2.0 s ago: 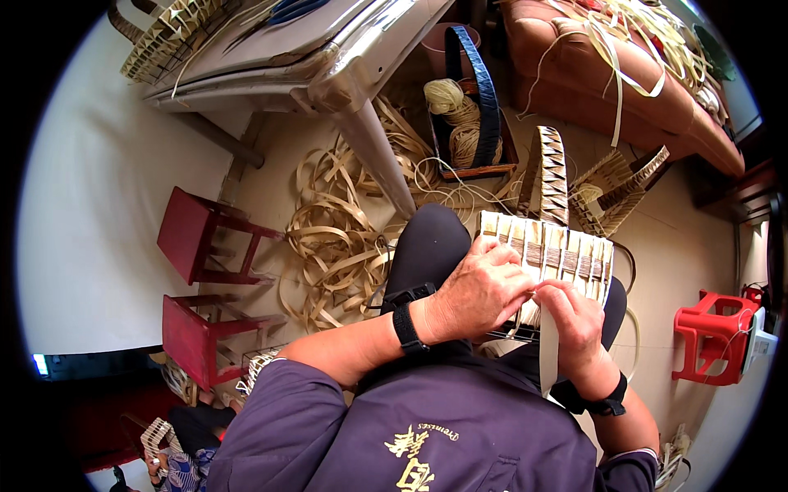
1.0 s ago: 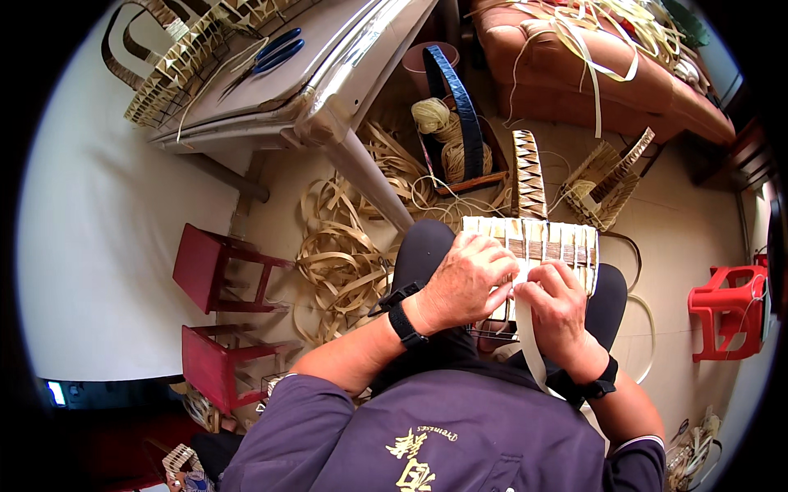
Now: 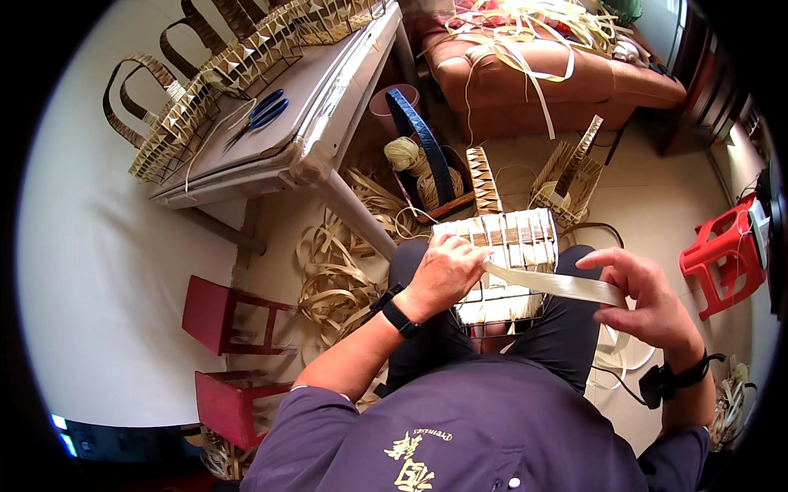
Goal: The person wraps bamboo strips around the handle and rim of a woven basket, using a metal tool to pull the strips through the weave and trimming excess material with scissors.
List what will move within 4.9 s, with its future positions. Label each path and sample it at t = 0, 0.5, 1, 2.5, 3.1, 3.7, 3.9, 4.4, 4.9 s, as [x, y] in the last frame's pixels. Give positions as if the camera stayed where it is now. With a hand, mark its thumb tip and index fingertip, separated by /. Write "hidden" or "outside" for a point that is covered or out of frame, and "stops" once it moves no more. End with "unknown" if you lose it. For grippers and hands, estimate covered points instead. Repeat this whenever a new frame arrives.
wire-frame woven basket with handle: [500, 262] [505, 264] [537, 262] [478, 260] [485, 256] stops
long pale bamboo strip: [566, 287] [665, 339] [702, 254] [437, 352] [459, 332] [494, 315] [500, 317] [537, 312] [549, 284]
left hand: [492, 281]/[502, 263] [505, 239]/[502, 206] [577, 247]/[572, 230] [454, 276]/[456, 264] [462, 270]/[461, 264] [470, 265]/[469, 262] [464, 275]/[468, 256] [499, 302]/[514, 278] [471, 273]/[487, 245]
right hand: [608, 331]/[591, 280] [744, 319]/[741, 322] [716, 292]/[714, 286] [504, 404]/[485, 402] [527, 373]/[508, 371] [557, 356]/[541, 354] [564, 359]/[548, 358] [566, 338]/[546, 311] [677, 306]/[673, 291]

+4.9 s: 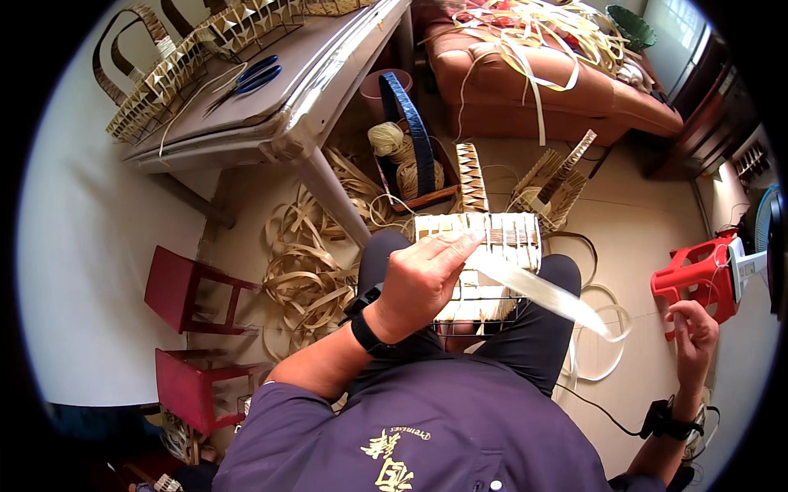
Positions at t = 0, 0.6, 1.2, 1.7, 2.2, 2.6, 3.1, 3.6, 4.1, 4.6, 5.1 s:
wire-frame woven basket with handle: [480, 261] [480, 261] [474, 266] [414, 310] [414, 310] [414, 310] [438, 279] [438, 290] [448, 284] [449, 281] [455, 277]
long pale bamboo strip: [548, 295] [565, 270] [579, 332] [485, 335] [486, 326] [475, 321] [488, 308] [481, 320] stops
left hand: [464, 274]/[489, 246] [474, 270]/[494, 246] [492, 328]/[507, 308] [505, 306]/[521, 281] [488, 283]/[481, 269] [465, 249]/[461, 242] [445, 273]/[454, 246] [449, 280]/[465, 252] [452, 280]/[467, 254] [460, 251]/[464, 249] [463, 249]/[465, 247]
right hand: [668, 330]/[666, 315] [610, 303]/[602, 300] [655, 282]/[583, 260] [510, 276]/[486, 230] [490, 285]/[505, 296] [482, 286]/[480, 294] [470, 265]/[475, 263] [471, 275]/[467, 277] [475, 272]/[471, 267] [470, 266]/[472, 259] [475, 301]/[473, 287]

